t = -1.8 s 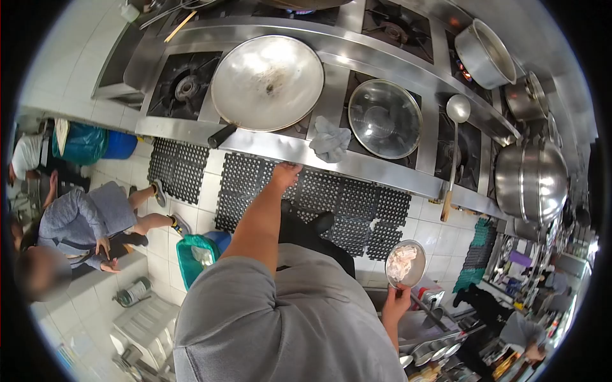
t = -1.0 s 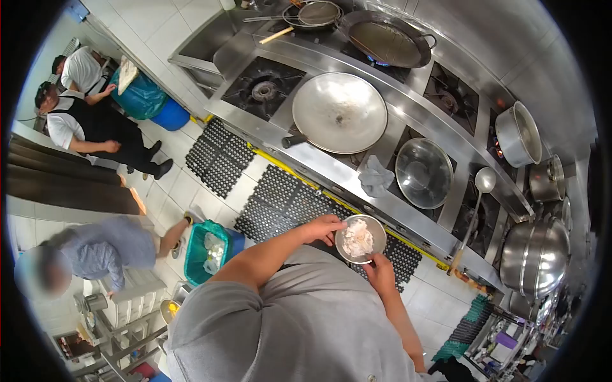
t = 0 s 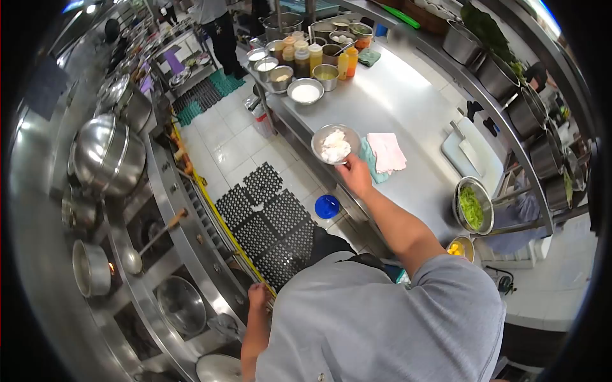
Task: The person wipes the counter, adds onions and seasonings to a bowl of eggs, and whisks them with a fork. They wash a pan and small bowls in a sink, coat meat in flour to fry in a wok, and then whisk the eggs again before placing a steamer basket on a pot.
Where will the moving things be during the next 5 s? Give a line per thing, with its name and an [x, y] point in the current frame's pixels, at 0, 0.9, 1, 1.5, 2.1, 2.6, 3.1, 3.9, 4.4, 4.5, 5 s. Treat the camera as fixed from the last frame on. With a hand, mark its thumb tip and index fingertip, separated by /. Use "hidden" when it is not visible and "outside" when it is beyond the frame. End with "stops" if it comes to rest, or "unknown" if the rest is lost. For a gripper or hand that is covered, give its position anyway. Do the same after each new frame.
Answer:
steel bowl of pale meat: [336, 144] [346, 128] [343, 132] [303, 112] [348, 111] [352, 102] stops
pink and green cloths: [382, 155] [387, 157] [394, 152] [355, 101] [391, 202] [378, 166] [414, 183] [416, 196] stops
left hand: [263, 281]/[264, 284] [333, 130]/[332, 133] [328, 136]/[327, 137] [282, 114]/[285, 116] [334, 112]/[334, 114] [373, 161]/[381, 163] [338, 155]/[339, 160] [308, 27]/[306, 28] [310, 34]/[310, 33] [309, 33]/[310, 32] [312, 23]/[312, 21]
right hand: [339, 166]/[343, 163] [373, 170]/[385, 156] [378, 164]/[391, 150] [339, 116]/[348, 99] [377, 210]/[389, 199] [375, 158]/[379, 156] [400, 180]/[421, 177] [384, 172]/[400, 173] [347, 187]/[358, 195] [348, 181]/[359, 189] [478, 119]/[489, 119]

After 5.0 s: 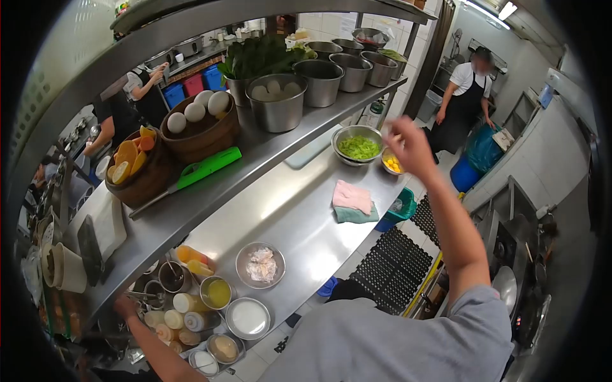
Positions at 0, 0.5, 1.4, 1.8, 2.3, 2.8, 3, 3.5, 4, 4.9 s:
steel bowl of eggs: [392, 161] [392, 161] [392, 161] [392, 161] [392, 161] [393, 163] [391, 169] [365, 207] [322, 242] [320, 243]
metal fork: hidden [123, 359] [312, 314] [347, 304] [387, 192] [384, 173] [384, 192] [370, 245] [345, 281] [353, 310]
handful of sliced red onion: hidden hidden [347, 64] [352, 57] [382, 115] [396, 151] [391, 161] [353, 198] [316, 232] [318, 241]
left hand: [123, 291]/[120, 289] [141, 341]/[139, 337] [284, 326]/[280, 325] [331, 283]/[331, 286] [394, 179]/[392, 189] [389, 169]/[385, 176] [385, 174]/[383, 179] [359, 223]/[361, 227] [324, 259]/[326, 261] [364, 330]/[367, 332]
right hand: [386, 138]/[387, 126] [347, 69]/[340, 70] [350, 51]/[342, 48] [353, 48]/[353, 49] [403, 37]/[401, 42] [405, 136]/[398, 137] [401, 146]/[394, 147] [367, 194]/[359, 190] [328, 232]/[321, 228] [327, 227]/[319, 229]

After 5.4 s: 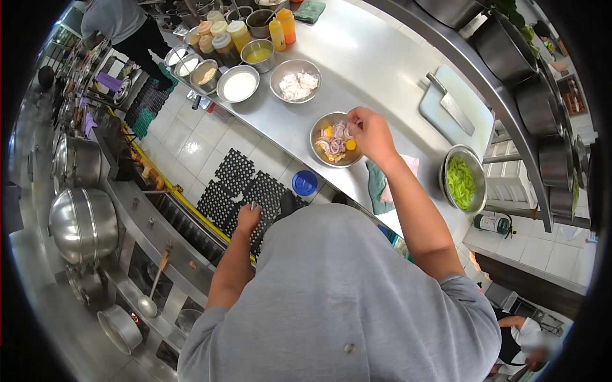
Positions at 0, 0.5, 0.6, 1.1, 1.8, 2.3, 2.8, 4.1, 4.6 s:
left hand: [259, 208]/[258, 213] [259, 221]/[259, 220] [261, 221]/[260, 221] [280, 193]/[277, 199] [287, 188]/[283, 195] [282, 192]/[279, 200] [275, 191]/[272, 200] [274, 189]/[271, 200] [270, 201]/[267, 204]
right hand: [351, 125]/[350, 118] [391, 133]/[393, 117] [469, 121]/[473, 103] [572, 128]/[568, 123] [563, 123]/[561, 122] [569, 117]/[568, 115] [576, 115]/[574, 116] [570, 124]/[571, 124] [561, 118]/[560, 118]

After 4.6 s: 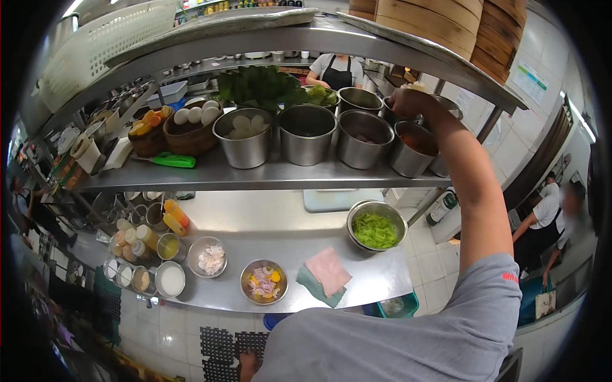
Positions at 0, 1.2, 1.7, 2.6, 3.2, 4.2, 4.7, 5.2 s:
metal fork: hidden hidden hidden [249, 356] hidden hidden [426, 311] [482, 286]
pinch of pale yellow strips: hidden hidden hidden [257, 265] [246, 294] hidden hidden hidden
left hand: [255, 351]/[255, 354] [256, 355]/[253, 355] [255, 360]/[253, 360] [255, 354]/[254, 357] [265, 371]/[265, 374] [317, 334]/[313, 332] [435, 320]/[432, 317] [483, 298]/[482, 296]
right hand: [393, 112]/[395, 110] [401, 109]/[408, 112] [402, 110]/[405, 110] [264, 266]/[261, 263] [254, 262]/[256, 259] [454, 329]/[450, 331] [488, 363]/[486, 364] outside/[505, 381]

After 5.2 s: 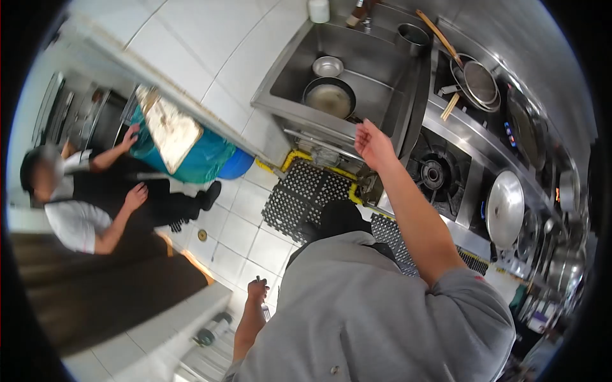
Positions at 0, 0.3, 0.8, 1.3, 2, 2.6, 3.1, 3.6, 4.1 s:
metal fork: [263, 301] [235, 244] hidden hidden hidden hidden [357, 229] [424, 320] [358, 338]
chrome faucet handle: [367, 23] [367, 23] [367, 19] [368, 21] [367, 22] [383, 20] hidden hidden hidden
metal stove knob: hidden hidden hidden hidden hidden hidden hidden [466, 279] [457, 243]
left hand: [266, 279]/[265, 282] [239, 225]/[240, 228] [244, 190]/[241, 191] [249, 158]/[247, 159] [250, 158]/[249, 158] [257, 165]/[256, 161] [362, 238]/[365, 238] [442, 322]/[438, 320] [466, 245]/[457, 249]
right hand: [366, 122]/[360, 128] [361, 65]/[360, 73] [351, 28]/[358, 33] [348, 36]/[348, 38] [364, 30]/[364, 26] [381, 137]/[383, 134] [391, 289]/[396, 289] [432, 326]/[433, 322] [346, 333]/[340, 331]

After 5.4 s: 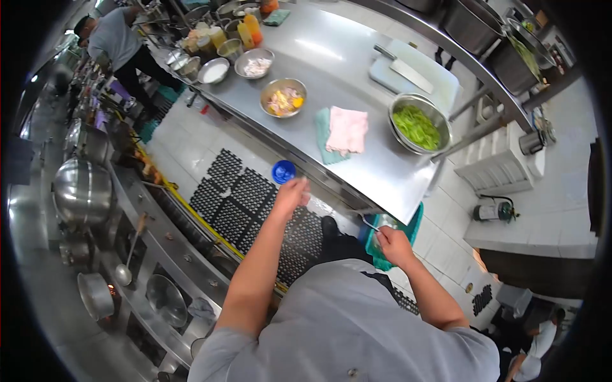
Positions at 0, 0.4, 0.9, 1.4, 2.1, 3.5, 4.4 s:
steel bowl of eggs: [283, 97] [283, 97] [279, 102] [201, 108] [148, 87] [149, 79] [150, 74]
metal fork: [369, 224] [351, 156] [290, 98] [134, 68] stops
metal seasoning spoon: hidden hidden hidden [180, 62] [180, 62] [179, 55] [165, 59]
left hand: [303, 179]/[307, 184] [279, 114]/[283, 120] [261, 108]/[264, 109] [184, 113]/[190, 114] [138, 96]/[141, 96] [140, 87]/[143, 87] [142, 82]/[143, 83]
right hand: [378, 232]/[380, 235] [359, 169]/[359, 172] [299, 99]/[305, 102] [278, 98]/[291, 97] [202, 54]/[208, 53] [178, 48]/[178, 51] [165, 50]/[164, 54]

